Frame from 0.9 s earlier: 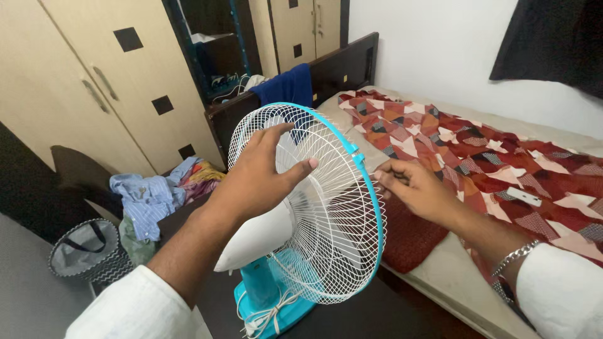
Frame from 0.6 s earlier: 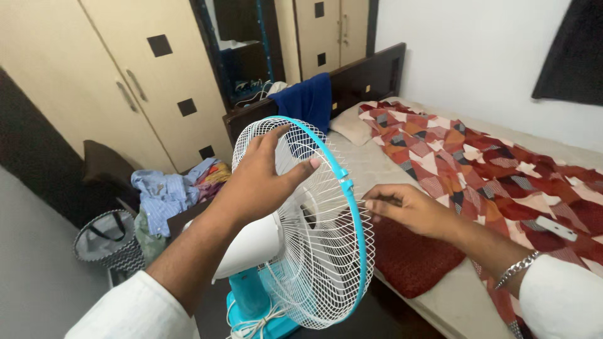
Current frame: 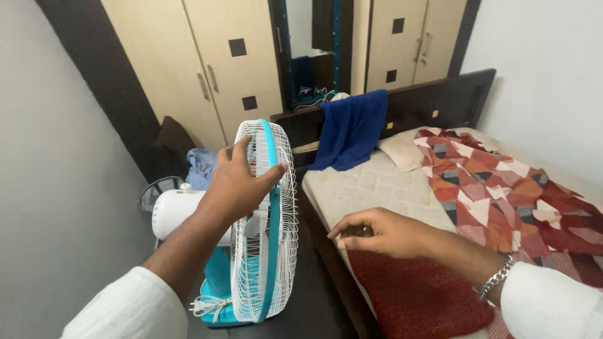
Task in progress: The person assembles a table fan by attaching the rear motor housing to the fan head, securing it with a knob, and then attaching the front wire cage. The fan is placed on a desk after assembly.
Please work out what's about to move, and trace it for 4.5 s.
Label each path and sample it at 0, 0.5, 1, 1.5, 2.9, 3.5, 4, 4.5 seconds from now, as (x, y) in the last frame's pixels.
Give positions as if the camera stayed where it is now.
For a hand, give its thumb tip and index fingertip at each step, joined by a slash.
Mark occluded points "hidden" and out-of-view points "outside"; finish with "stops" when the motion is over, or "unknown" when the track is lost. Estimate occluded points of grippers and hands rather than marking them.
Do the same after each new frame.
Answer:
white and turquoise table fan: (250, 231) (246, 222) (243, 216) (243, 215) (223, 221) (216, 255) (247, 291) (300, 267)
left hand: (287, 167)/(246, 135) (281, 188)/(239, 140) (281, 190)/(236, 141) (280, 199)/(239, 145) (224, 221)/(179, 161) (248, 281)/(167, 244) outside outside
right hand: (342, 245)/(331, 238) (350, 226)/(341, 225) (328, 212)/(323, 213) (304, 189)/(305, 189) (244, 176)/(237, 168) (228, 204)/(215, 206) (247, 203)/(220, 214) (223, 189)/(190, 229)

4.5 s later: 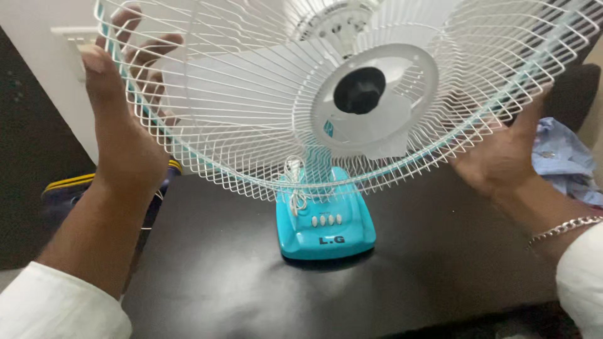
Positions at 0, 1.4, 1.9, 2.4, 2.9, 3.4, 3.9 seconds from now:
white and turquoise table fan: (339, 108) (554, 263) stops
left hand: (90, 70)/(140, 25) (230, 181)/(172, 126) outside/(96, 160) unknown
right hand: (585, 70)/(447, 68) (511, 156)/(506, 125) outside outside outside (444, 279)/(434, 249) (520, 206)/(526, 186)

